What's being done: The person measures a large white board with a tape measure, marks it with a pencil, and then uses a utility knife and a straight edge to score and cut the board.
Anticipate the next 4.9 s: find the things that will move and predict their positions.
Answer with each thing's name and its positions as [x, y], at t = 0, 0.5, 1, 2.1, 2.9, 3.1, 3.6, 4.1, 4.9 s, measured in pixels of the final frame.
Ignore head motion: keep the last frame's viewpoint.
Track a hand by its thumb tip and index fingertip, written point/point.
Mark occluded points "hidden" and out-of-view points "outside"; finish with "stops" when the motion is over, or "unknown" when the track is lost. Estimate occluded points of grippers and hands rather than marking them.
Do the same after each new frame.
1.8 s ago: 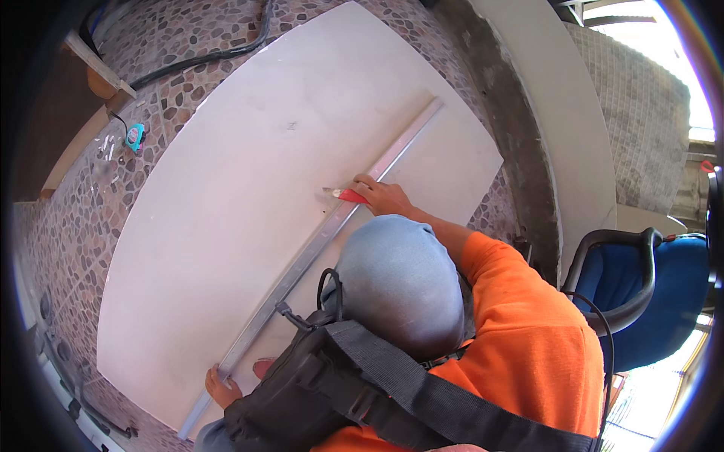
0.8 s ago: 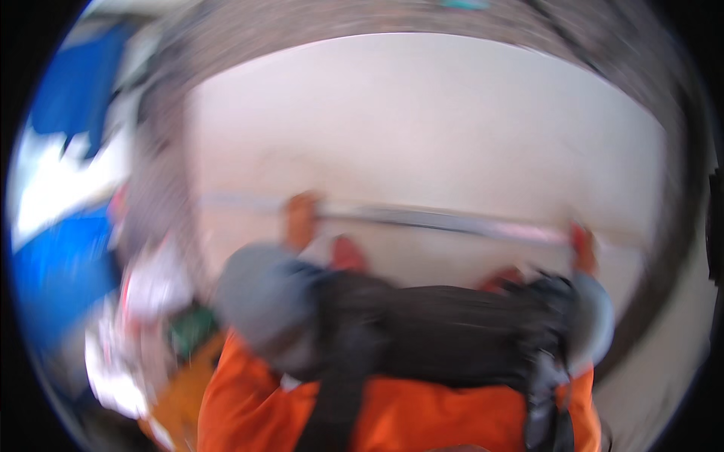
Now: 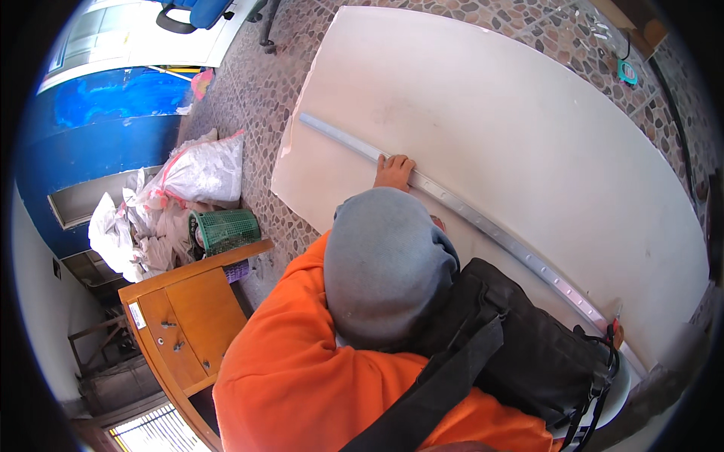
long metal straight edge: [481, 220] [470, 221] [527, 251] [519, 252] [524, 258] [525, 259] [517, 254] [478, 230] [473, 222]
red utility knife: [617, 325] [612, 323] [606, 311] [608, 350] [612, 339] [606, 323] [593, 312] [594, 317] [590, 311]
left hand: [403, 181]/[414, 165] [395, 181]/[406, 167] [368, 144]/[355, 134] [385, 159]/[353, 140] [386, 159]/[350, 141] [388, 158]/[352, 140] [396, 164]/[359, 140] [401, 174]/[358, 147] [373, 144]/[352, 159]
right hand: [614, 337]/[623, 327] [609, 339]/[616, 332] [607, 317]/[613, 312] [601, 343]/[611, 342] [606, 330]/[611, 332] [602, 321]/[608, 321] [588, 309]/[594, 315] [581, 315]/[592, 319] [577, 319]/[593, 304]

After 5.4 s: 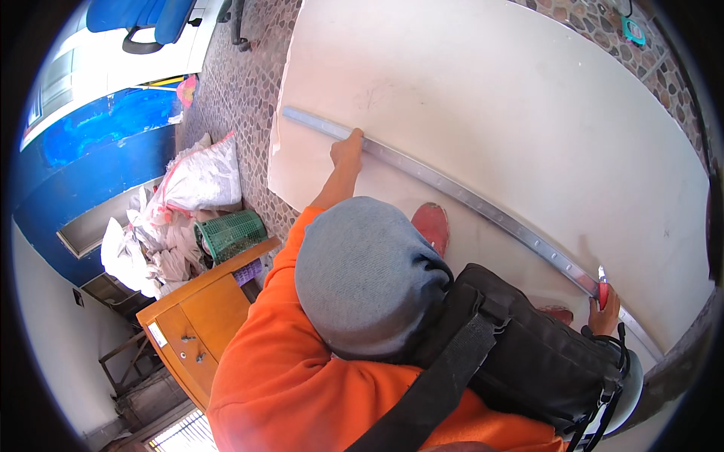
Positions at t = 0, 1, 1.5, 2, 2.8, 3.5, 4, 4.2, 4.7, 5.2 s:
long metal straight edge: [477, 203] [476, 204] [533, 241] [528, 232] [526, 230] [524, 228] [530, 234] [528, 232] [526, 231] [499, 220]
red utility knife: [603, 293] [598, 290] [595, 284] [590, 277] [589, 277] [583, 277] [588, 284] [590, 283] [589, 283] [583, 273]
left hand: [359, 132]/[350, 147] [358, 129]/[348, 144] [355, 127]/[350, 131] [351, 116]/[347, 122] [351, 116]/[347, 121] [349, 113]/[347, 119] [358, 123]/[353, 122] [358, 122]/[352, 122] [356, 122]/[352, 123] [337, 141]/[336, 136]
right hand: [594, 301]/[608, 284] [591, 301]/[606, 283] [589, 297]/[604, 284] [586, 289]/[599, 277] [585, 289]/[597, 275] [588, 290]/[596, 273] [593, 296]/[599, 276] [595, 297]/[602, 277] [591, 296]/[601, 278] [595, 286]/[600, 272]

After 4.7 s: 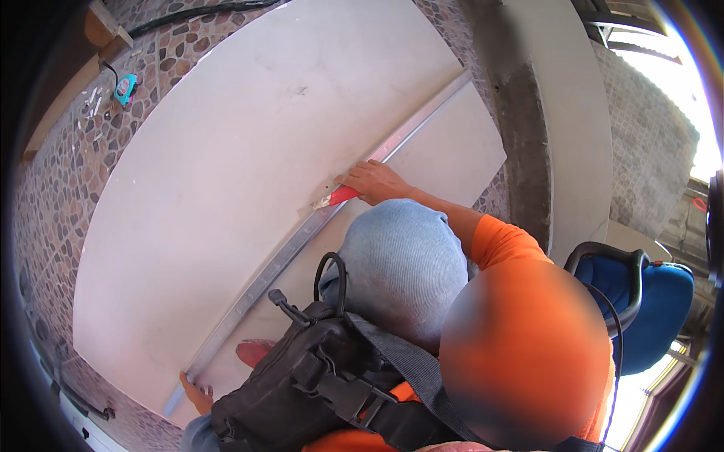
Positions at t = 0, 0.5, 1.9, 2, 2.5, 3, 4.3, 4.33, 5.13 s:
long metal straight edge: [282, 258] [275, 280] [265, 283] [265, 280] [268, 280] [289, 261] [300, 259] [316, 254] [245, 281]
red utility knife: [340, 195] [334, 198] [362, 174] [364, 172] [364, 176] [358, 180] [340, 194] [356, 193] [212, 362]
left hand: [180, 372]/[184, 371] [196, 389]/[195, 384] [189, 363]/[199, 372] [188, 363]/[198, 371] [188, 367]/[197, 374] [189, 363]/[191, 379] [226, 343]/[205, 358] [229, 340]/[204, 357] [215, 352]/[201, 372]
right hand: [357, 192]/[338, 180] [350, 183]/[336, 177] [371, 171]/[350, 164] [372, 170]/[351, 163] [375, 173]/[352, 164] [366, 184]/[350, 166] [366, 198]/[356, 183] [369, 203]/[359, 188] [210, 372]/[210, 352]

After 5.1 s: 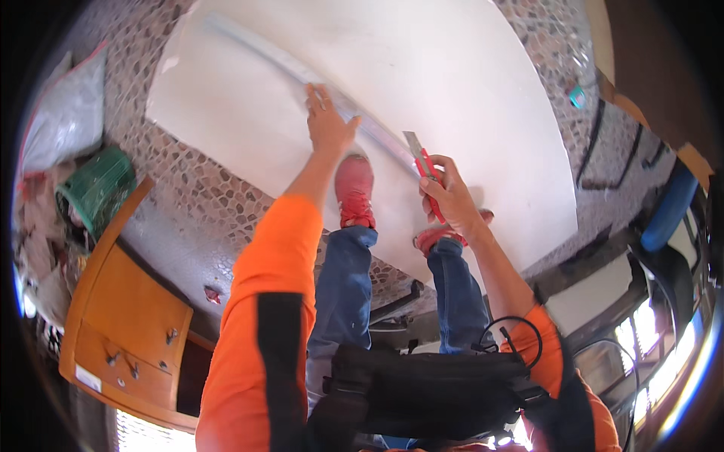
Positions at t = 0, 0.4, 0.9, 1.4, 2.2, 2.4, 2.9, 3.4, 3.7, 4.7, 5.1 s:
long metal straight edge: [371, 127] [371, 127] [371, 127] [371, 127] [371, 127] [371, 127] [374, 102] [380, 110] [375, 109] [381, 116] [373, 115]
red utility knife: [427, 172] [401, 187] [442, 211] [473, 284] [282, 25] [283, 21] [258, 11] [292, 31] [362, 89] [295, 37] [428, 153]
left hand: [360, 117]/[321, 87] [399, 165]/[417, 171] [442, 188]/[451, 199] [478, 253]/[476, 242] [296, 115]/[264, 89] [281, 57]/[243, 26] [288, 49]/[249, 19] [283, 47]/[244, 17] [283, 51]/[243, 21] [282, 50]/[242, 20] [280, 47]/[238, 16]
right hand: [425, 175]/[426, 163] [404, 203]/[407, 179] [450, 230]/[453, 216] [469, 287]/[455, 275] [286, 37]/[297, 30] [288, 39]/[297, 27] [259, 19]/[269, 15] [301, 43]/[305, 34] [365, 93]/[369, 86] [304, 48]/[310, 42] [433, 161]/[435, 156]

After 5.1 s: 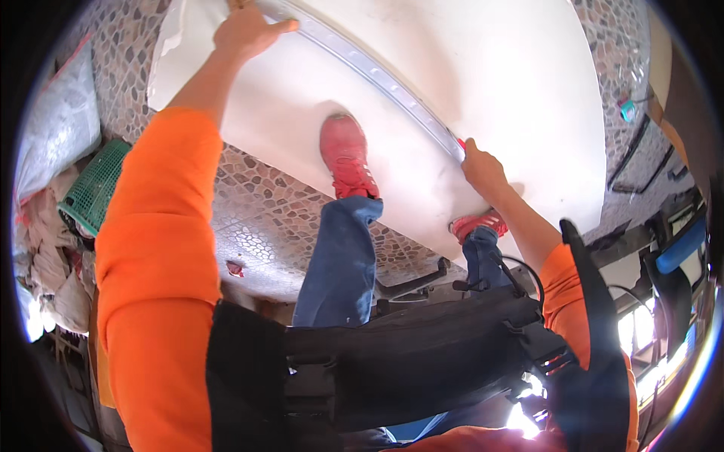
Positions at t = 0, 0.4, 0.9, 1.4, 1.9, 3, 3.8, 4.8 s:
long metal straight edge: [396, 90] [389, 101] [334, 68] [405, 125] [399, 122] [408, 109] [387, 94] [423, 151]
red utility knife: [463, 145] [426, 102] [365, 61] [498, 204] [496, 208] [476, 165] [458, 137] [518, 231]
left hand: [292, 25]/outside [335, 57]/[272, 14] [342, 60]/[273, 17] [337, 57]/[267, 15] [421, 125]/[370, 81] [418, 120]/[369, 74] [446, 140]/[405, 101] [424, 131]/[381, 92]
right hand: [469, 155]/[471, 148] [436, 120]/[436, 111] [381, 78]/[382, 71] [501, 216]/[503, 207] [496, 215]/[498, 207] [485, 178]/[483, 169] [464, 153]/[464, 146] [520, 238]/[521, 232]

